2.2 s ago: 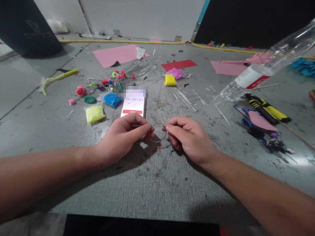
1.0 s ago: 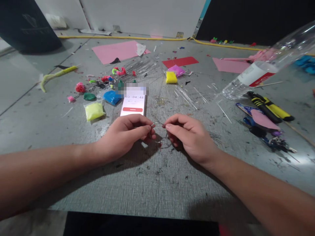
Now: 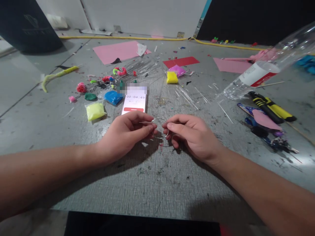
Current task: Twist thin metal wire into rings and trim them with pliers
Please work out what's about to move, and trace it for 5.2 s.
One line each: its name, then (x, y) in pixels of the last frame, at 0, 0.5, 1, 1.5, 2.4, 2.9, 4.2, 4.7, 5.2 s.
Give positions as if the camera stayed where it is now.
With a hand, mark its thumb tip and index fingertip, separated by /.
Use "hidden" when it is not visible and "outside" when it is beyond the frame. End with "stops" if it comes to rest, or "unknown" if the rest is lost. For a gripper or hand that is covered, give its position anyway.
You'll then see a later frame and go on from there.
thin silver wire ring: (160, 128) (159, 125) (161, 127) (159, 122) (159, 125) (160, 127) (164, 132) stops
left hand: (157, 127)/(153, 122) (155, 124)/(154, 123) (157, 126)/(156, 125) (154, 125)/(154, 118) (153, 120)/(154, 126) (154, 121)/(154, 127) (159, 131)/(158, 134) (159, 135)/(156, 138) (161, 137)/(157, 142)
right hand: (165, 124)/(164, 130) (162, 125)/(165, 127) (163, 125)/(167, 128) (164, 121)/(165, 123) (166, 122)/(166, 127) (167, 121)/(165, 126) (169, 124)/(170, 129) (169, 122)/(169, 128) (167, 123)/(168, 131)

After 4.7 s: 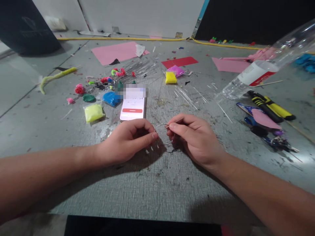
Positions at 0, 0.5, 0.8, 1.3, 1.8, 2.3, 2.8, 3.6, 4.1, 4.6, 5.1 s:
right hand: (167, 123)/(168, 129) (166, 124)/(167, 132) (167, 124)/(168, 132) (166, 125)/(170, 133) (166, 125)/(167, 131) (163, 131)/(164, 135) (162, 131)/(162, 138) (166, 132)/(160, 133) (166, 132)/(161, 135) (159, 133)/(159, 134) (156, 140)/(159, 135)

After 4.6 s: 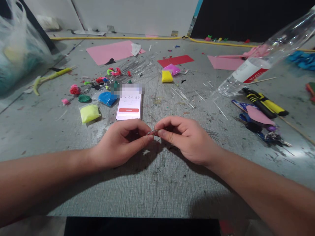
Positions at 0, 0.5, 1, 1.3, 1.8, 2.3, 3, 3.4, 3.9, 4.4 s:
left hand: (153, 138)/(151, 139) (153, 138)/(149, 141) (153, 140)/(150, 144) (153, 141)/(151, 143) (153, 140)/(152, 142) (152, 137)/(150, 138) (153, 140)/(150, 138) (155, 141)/(156, 141) (156, 143)/(156, 144) (156, 142)/(156, 144)
right hand: (155, 132)/(155, 133) (152, 139)/(155, 134) (151, 140)/(158, 137) (151, 140)/(160, 136) (155, 136)/(162, 136) (159, 136)/(156, 134) (159, 140)/(154, 139) (160, 136)/(161, 143) (164, 135)/(164, 143) (162, 135)/(164, 139)

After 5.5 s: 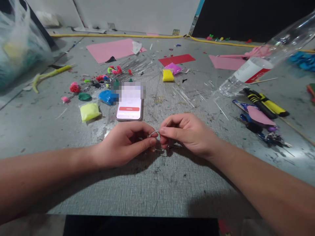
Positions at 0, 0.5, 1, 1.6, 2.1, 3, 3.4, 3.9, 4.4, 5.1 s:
thin silver wire ring: (158, 140) (160, 136) (163, 134) (163, 133) (162, 135) (159, 125) (155, 125) (159, 130) (158, 131) (156, 134)
left hand: (157, 141)/(156, 142) (157, 136)/(159, 137) (156, 145)/(156, 141) (156, 146)/(155, 144) (156, 145)/(153, 147) (151, 124)/(151, 125) (148, 123)/(149, 126) (151, 129)/(152, 132) (150, 127)/(150, 131) (154, 133)/(154, 136)
right hand: (156, 134)/(160, 135) (158, 127)/(160, 134) (161, 124)/(165, 132) (161, 126)/(164, 129) (163, 130)/(167, 136) (165, 138)/(158, 146) (160, 139)/(158, 144) (159, 139)/(159, 146) (151, 144)/(155, 123) (153, 140)/(155, 130)

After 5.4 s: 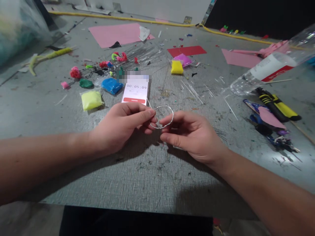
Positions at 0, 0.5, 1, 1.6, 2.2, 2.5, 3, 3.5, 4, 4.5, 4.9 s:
thin silver wire ring: (163, 117) (165, 119) (166, 116) (165, 117) (162, 114) (165, 123) (165, 125) (166, 121) (164, 119) (165, 119) (167, 121)
left hand: (158, 112)/(156, 120) (160, 113)/(157, 122) (159, 112)/(158, 120) (159, 114)/(156, 120) (154, 110)/(152, 117) (159, 118)/(155, 125) (161, 118)/(157, 126) (163, 123)/(162, 117) (162, 127)/(159, 114) (163, 127)/(159, 122) (163, 130)/(161, 124)
right hand: (159, 139)/(161, 124) (155, 134)/(162, 128) (161, 128)/(166, 128) (161, 129)/(165, 133) (171, 122)/(171, 123) (168, 133)/(167, 138) (166, 137)/(167, 143) (168, 136)/(164, 139) (165, 131)/(164, 134) (166, 135)/(165, 137) (168, 131)/(170, 126)

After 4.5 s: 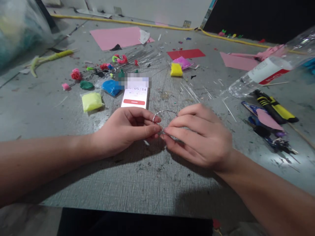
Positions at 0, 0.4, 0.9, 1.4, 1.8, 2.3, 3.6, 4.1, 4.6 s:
thin silver wire ring: (165, 121) (166, 123) (165, 122) (167, 130) (166, 135) (164, 133) (162, 134) (162, 130) (159, 142)
left hand: (162, 129)/(158, 124) (162, 132)/(161, 126) (161, 132)/(160, 128) (159, 134)/(160, 134) (158, 128)/(163, 128) (162, 129)/(160, 123) (163, 134)/(161, 130) (163, 130)/(162, 135) (163, 136)/(160, 141)
right hand: (165, 137)/(165, 139) (168, 133)/(169, 128) (163, 134)/(166, 112) (164, 133)/(170, 129) (172, 132)/(170, 139) (174, 130)/(165, 131) (167, 127)/(164, 131) (168, 130)/(164, 135) (164, 130)/(166, 139)

